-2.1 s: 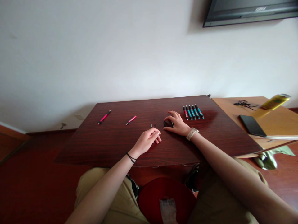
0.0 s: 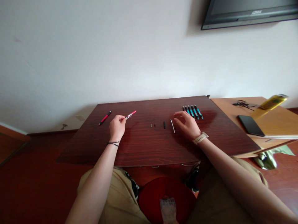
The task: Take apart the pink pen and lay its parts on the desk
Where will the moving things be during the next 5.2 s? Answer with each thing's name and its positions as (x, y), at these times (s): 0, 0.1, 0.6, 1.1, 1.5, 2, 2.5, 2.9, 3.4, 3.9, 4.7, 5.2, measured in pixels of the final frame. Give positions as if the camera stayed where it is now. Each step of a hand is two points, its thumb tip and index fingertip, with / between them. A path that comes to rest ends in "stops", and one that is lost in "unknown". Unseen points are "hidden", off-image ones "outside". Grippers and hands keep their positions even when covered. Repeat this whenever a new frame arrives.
pink pen barrel: (131, 114) (133, 113) (142, 115) (149, 118) (156, 123) (158, 127) (158, 127) (158, 127) (159, 127) (158, 128) (168, 116) (168, 116)
left hand: (125, 119)/(125, 119) (127, 118)/(126, 117) (136, 119)/(136, 119) (141, 121)/(141, 120) (147, 124)/(147, 124) (151, 128)/(151, 127) (152, 127)/(151, 128) (152, 128)/(151, 126) (151, 127)/(151, 127) (149, 124)/(147, 133) (141, 125)/(141, 127) (141, 126)/(144, 126)
right hand: (175, 119)/(174, 116) (170, 125)/(169, 117) (163, 128)/(160, 117) (161, 128)/(159, 117) (161, 128)/(159, 118) (165, 127)/(162, 127) (165, 128)/(162, 126) (165, 129)/(162, 126) (165, 129)/(162, 126) (164, 129)/(162, 127) (173, 119)/(172, 120) (172, 118)/(174, 121)

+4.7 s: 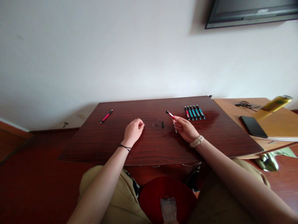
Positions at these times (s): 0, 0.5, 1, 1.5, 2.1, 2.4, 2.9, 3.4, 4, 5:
pink pen barrel: (171, 115) (171, 115) (170, 115) (169, 116) (162, 124) (162, 125) (162, 121) (162, 123) (168, 123) (170, 123)
left hand: (143, 125)/(143, 126) (143, 125)/(146, 125) (147, 125)/(151, 126) (149, 125)/(152, 124) (157, 126)/(156, 124) (156, 128)/(156, 126) (156, 126)/(155, 126) (163, 130)/(162, 128) (161, 130)/(162, 131) (160, 132)/(162, 132)
right hand: (175, 118)/(174, 119) (175, 118)/(176, 121) (174, 117)/(174, 121) (174, 117)/(176, 122) (167, 124)/(166, 124) (167, 125)/(165, 124) (167, 124)/(169, 117) (160, 133)/(164, 116) (168, 130)/(168, 117) (168, 131)/(168, 118)

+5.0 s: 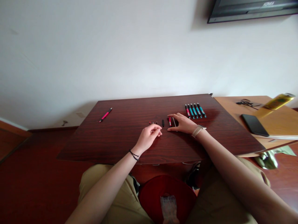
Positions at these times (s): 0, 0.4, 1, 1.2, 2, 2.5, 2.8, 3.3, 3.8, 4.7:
small silver pen piece: hidden hidden hidden hidden (161, 129) (144, 120) (147, 123) (147, 125) (149, 124) (151, 124)
left hand: (160, 130)/(162, 130) (160, 130)/(162, 130) (160, 130)/(162, 131) (161, 130)/(162, 129) (159, 129)/(159, 130) (144, 121)/(143, 121) (146, 123)/(146, 123) (146, 124)/(146, 124) (152, 124)/(153, 122) (149, 125)/(150, 126)
right hand: (168, 130)/(168, 116) (168, 129)/(168, 117) (167, 130)/(167, 114) (165, 134)/(167, 110) (160, 140)/(160, 120) (177, 123)/(174, 118) (180, 123)/(178, 118) (178, 117)/(180, 113) (169, 126)/(168, 114) (163, 134)/(161, 117)

